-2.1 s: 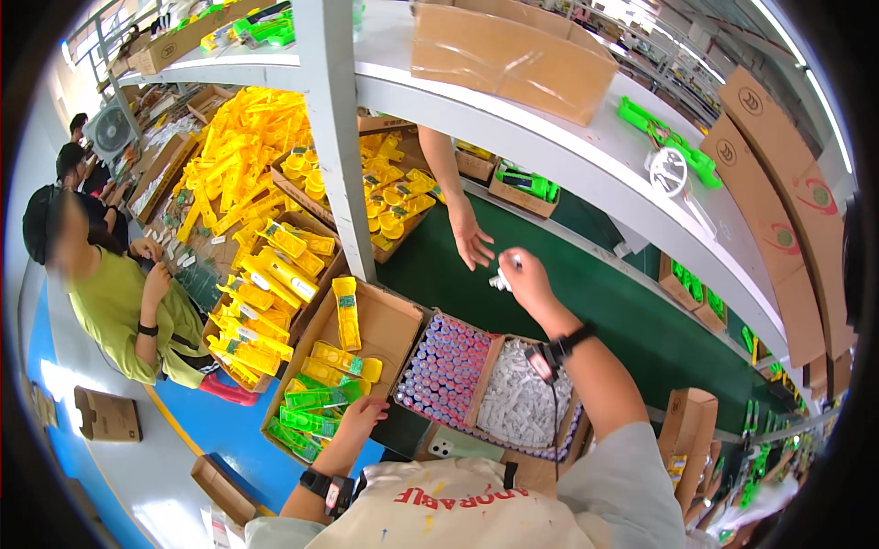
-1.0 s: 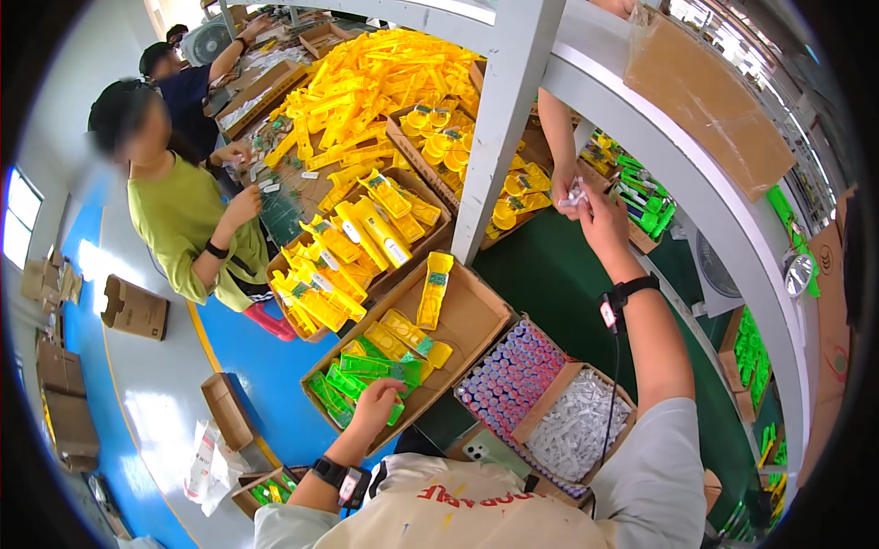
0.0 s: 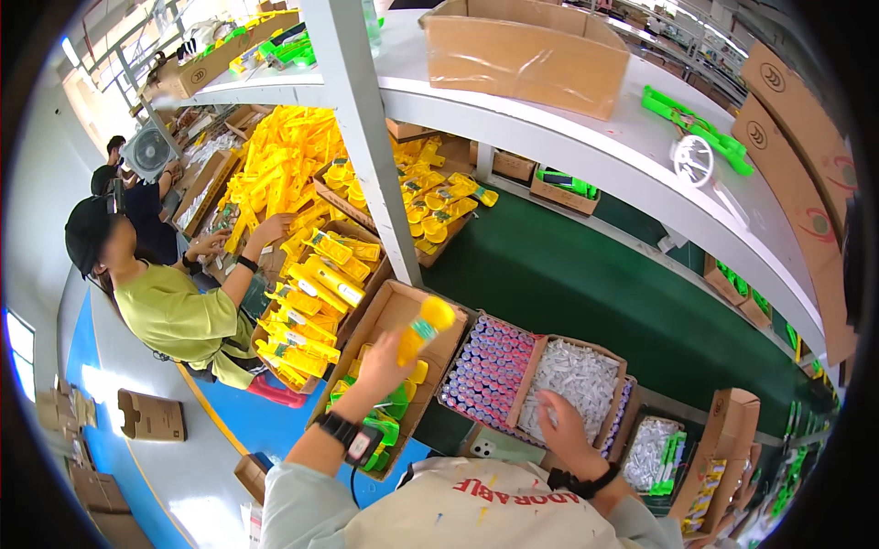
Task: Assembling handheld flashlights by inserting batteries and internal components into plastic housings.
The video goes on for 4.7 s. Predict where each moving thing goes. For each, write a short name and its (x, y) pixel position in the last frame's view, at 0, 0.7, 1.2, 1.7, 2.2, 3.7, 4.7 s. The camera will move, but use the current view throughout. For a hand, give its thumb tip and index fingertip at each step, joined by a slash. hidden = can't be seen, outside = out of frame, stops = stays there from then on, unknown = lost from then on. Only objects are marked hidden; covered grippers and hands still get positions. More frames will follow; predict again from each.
yellow flashlight housing: (424, 329) (449, 385) (487, 405) (488, 418) (483, 429) (352, 416) (436, 403)
lavender cylindrical battery: hidden hidden hidden hidden hidden (471, 389) (469, 409)
lavender cylindrical battery: hidden hidden hidden hidden hidden (471, 398) (498, 374)
left hand: (412, 356)/(400, 326) (455, 392)/(467, 373) (482, 411)/(482, 389) (481, 422)/(488, 404) (478, 431)/(484, 419) (368, 432)/(374, 413) (445, 419)/(446, 396)
right hand: (538, 414)/(544, 391) (462, 422)/(469, 391) (491, 399)/(503, 385) (496, 411)/(496, 410) (485, 451)/(491, 452) (482, 392)/(482, 386) (472, 424)/(467, 413)

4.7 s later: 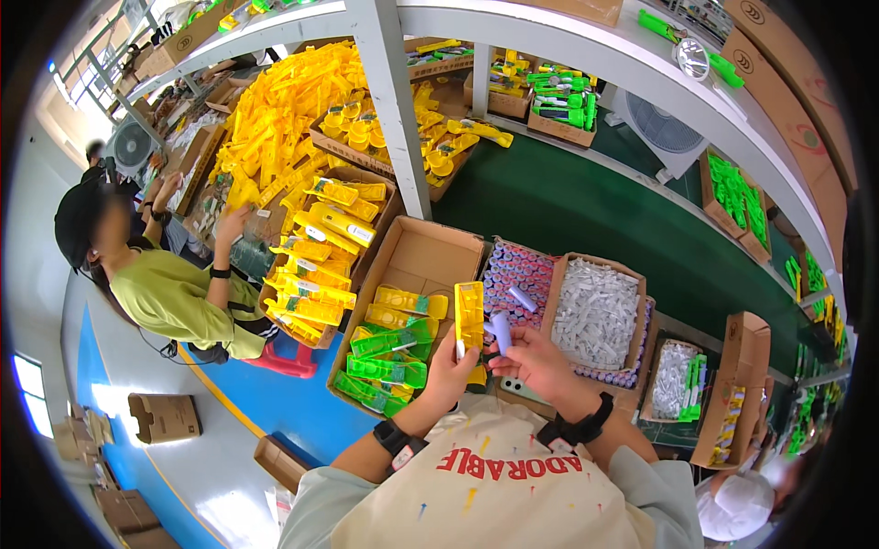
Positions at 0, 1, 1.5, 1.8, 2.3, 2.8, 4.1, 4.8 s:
yellow flashlight housing: (470, 325) (491, 330) (495, 344) (464, 346) (453, 355) (466, 358) (515, 358) (472, 362)
lavender cylindrical battery: (501, 332) (499, 327) (499, 333) (464, 333) (453, 341) (468, 342) (518, 345) (471, 349)
pale green smartphone: (526, 387) (526, 387) (526, 387) (537, 381) (539, 381) (593, 440) (636, 393) (656, 374)
left hand: (477, 348)/(475, 323) (498, 357)/(495, 328) (496, 367)/(505, 343) (466, 350)/(474, 337) (455, 356)/(460, 347) (468, 356)/(472, 350) (505, 345)/(526, 351) (472, 353)/(480, 349)
right hand: (507, 348)/(499, 338) (501, 348)/(509, 332) (503, 342)/(498, 334) (531, 404)/(531, 379) (537, 400)/(539, 382) (606, 442)/(603, 437) (609, 417)/(638, 401) (604, 358)/(608, 344)

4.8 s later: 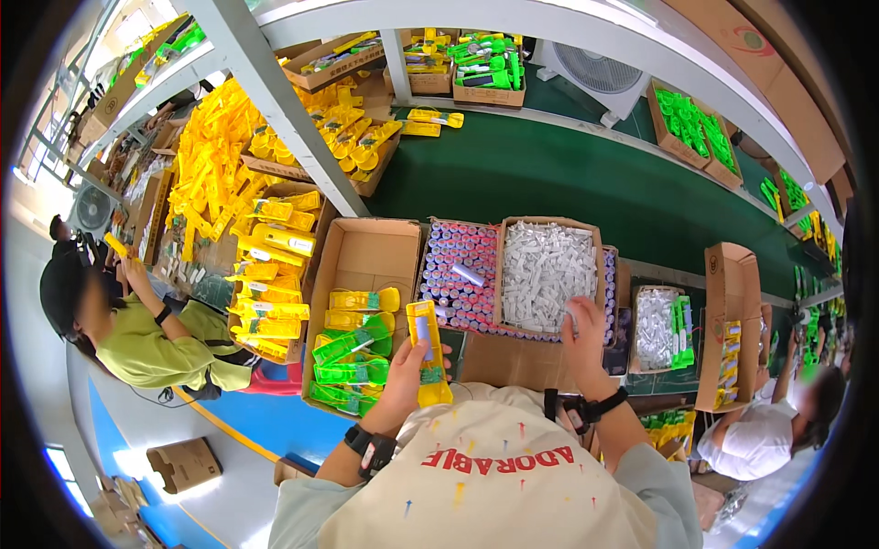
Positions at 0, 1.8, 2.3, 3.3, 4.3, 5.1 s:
yellow flashlight housing: (427, 350) (464, 329) (468, 333) (511, 250) (623, 205) (623, 205)
yellow flashlight housing: (364, 299) (364, 299) (364, 299) (364, 299) (364, 299) (379, 272)
lavender cylindrical battery: (423, 336) (468, 322) (475, 323) (498, 236) (623, 199) (623, 199)
left hand: (425, 341)/(434, 335) (469, 336)/(472, 319) (476, 335)/(480, 322) (460, 269)/(461, 259) (355, 330)/(342, 313) (386, 275)/(387, 277)
right hand: (571, 320)/(572, 305) (506, 309)/(503, 300) (490, 295)/(498, 283) (547, 282)/(547, 295) (633, 246)/(635, 244) (463, 280)/(465, 270)

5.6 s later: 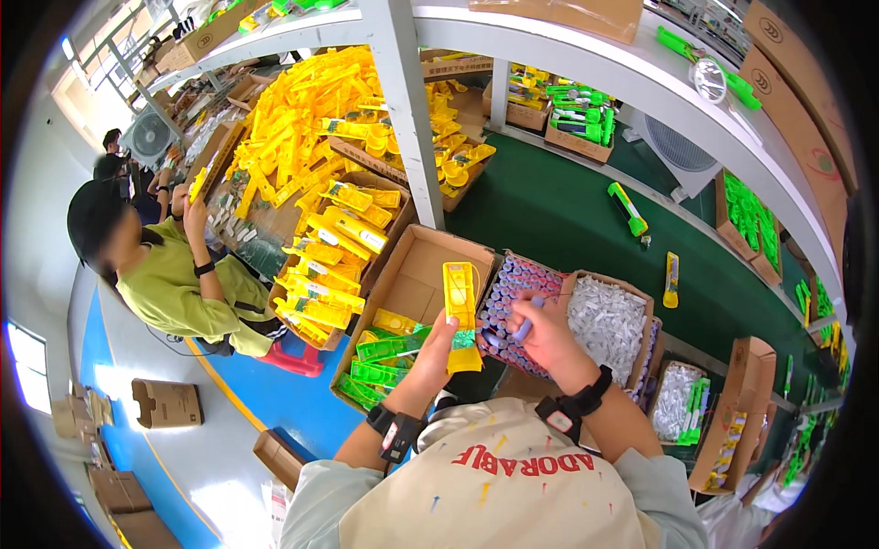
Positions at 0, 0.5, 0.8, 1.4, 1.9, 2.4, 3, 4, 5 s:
yellow flashlight housing: (460, 316) (491, 323) (485, 320) (472, 324) (466, 330) (504, 344) (506, 358) (499, 353) (542, 369)
lavender cylindrical battery: (529, 318) (524, 323) (514, 342) (492, 367) (504, 427) (516, 348) (510, 344) (498, 337) (539, 349)
left hand: (452, 315)/(468, 305) (493, 337)/(489, 308) (483, 333)/(481, 309) (476, 339)/(478, 315) (472, 344)/(473, 320) (504, 365)/(498, 330) (508, 374)/(513, 350) (497, 361)/(502, 348) (529, 366)/(538, 362)
right hand: (523, 298)/(519, 295) (497, 320)/(502, 314) (493, 336)/(501, 332) (484, 360)/(490, 354) (504, 436)/(496, 417) (508, 351)/(516, 344) (504, 330)/(524, 325) (601, 324)/(599, 317) (571, 354)/(565, 347)

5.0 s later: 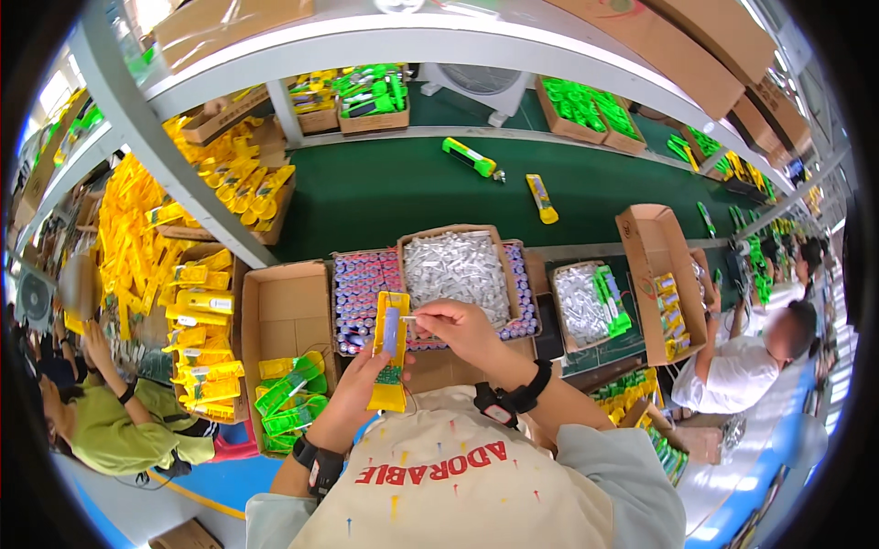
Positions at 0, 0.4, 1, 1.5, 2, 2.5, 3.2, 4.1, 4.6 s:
yellow flashlight housing: (390, 350) (411, 349) (443, 353) (440, 351) (437, 352) (432, 290) (435, 200) (447, 199) (447, 199)
lavender cylindrical battery: (390, 331) (415, 332) (452, 341) (448, 337) (446, 338) (434, 269) (431, 186) (448, 193) (448, 193)
small white plastic piece: (409, 317) (454, 301) (476, 309) (462, 303) (456, 302) hidden hidden hidden hidden
green flashlight housing with battery: (613, 299) (613, 299) (613, 299) (613, 299) (613, 299) (613, 299) (604, 297) (463, 270) (286, 408)
green flashlight housing with battery: (604, 302) (604, 302) (604, 302) (604, 302) (604, 302) (604, 302) (594, 298) (435, 273) (281, 416)
left hand: (386, 351)/(398, 342) (412, 354)/(420, 344) (445, 366)/(451, 349) (442, 363)/(449, 344) (441, 361)/(449, 343) (439, 289)/(442, 279) (441, 197)/(438, 195) (444, 278)/(446, 258) (281, 415)/(276, 387)
right hand: (423, 319)/(415, 316) (464, 316)/(457, 306) (485, 318)/(480, 308) (477, 315)/(474, 308) (472, 319)/(471, 311) (555, 297)/(572, 276) (600, 326)/(619, 309) (477, 311)/(485, 275) (333, 421)/(308, 368)

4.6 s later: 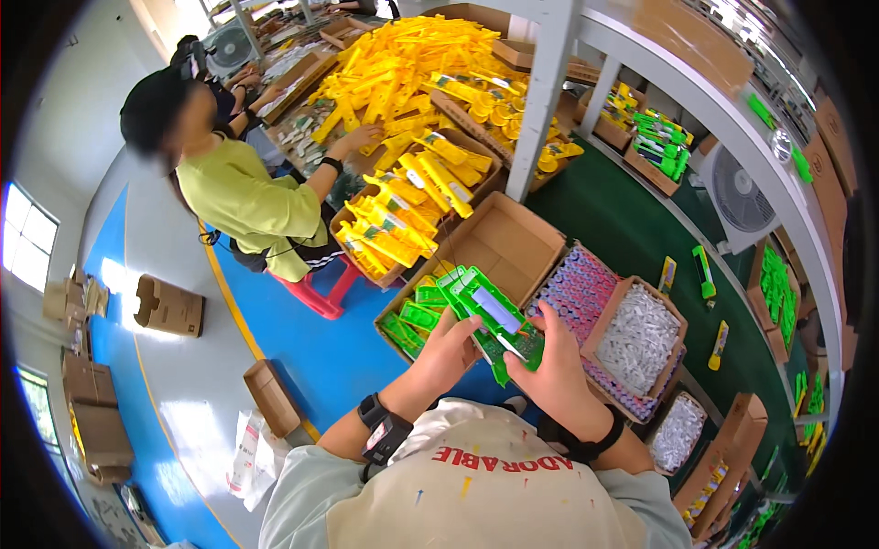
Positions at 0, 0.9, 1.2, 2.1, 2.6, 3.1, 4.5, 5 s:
green flashlight housing with battery: (494, 317) (404, 353) (370, 419) (356, 500) (334, 490) (344, 466) hidden hidden
green flashlight housing with battery: (472, 317) (473, 329) (418, 351) (290, 424) (257, 440) (318, 467) hidden hidden
left hand: (480, 318)/(486, 294) (404, 336)/(416, 322) (362, 402)/(369, 391) (354, 504)/(357, 500) (338, 491)/(339, 488) (347, 467)/(352, 462) (179, 376)/(192, 379) (63, 310)/(52, 320)
right hand: (512, 357)/(545, 305) (483, 360)/(504, 321) (443, 367)/(438, 339) (304, 420)/(297, 409) (260, 426)/(254, 427) (313, 453)/(310, 464) (332, 504)/(343, 499) unknown

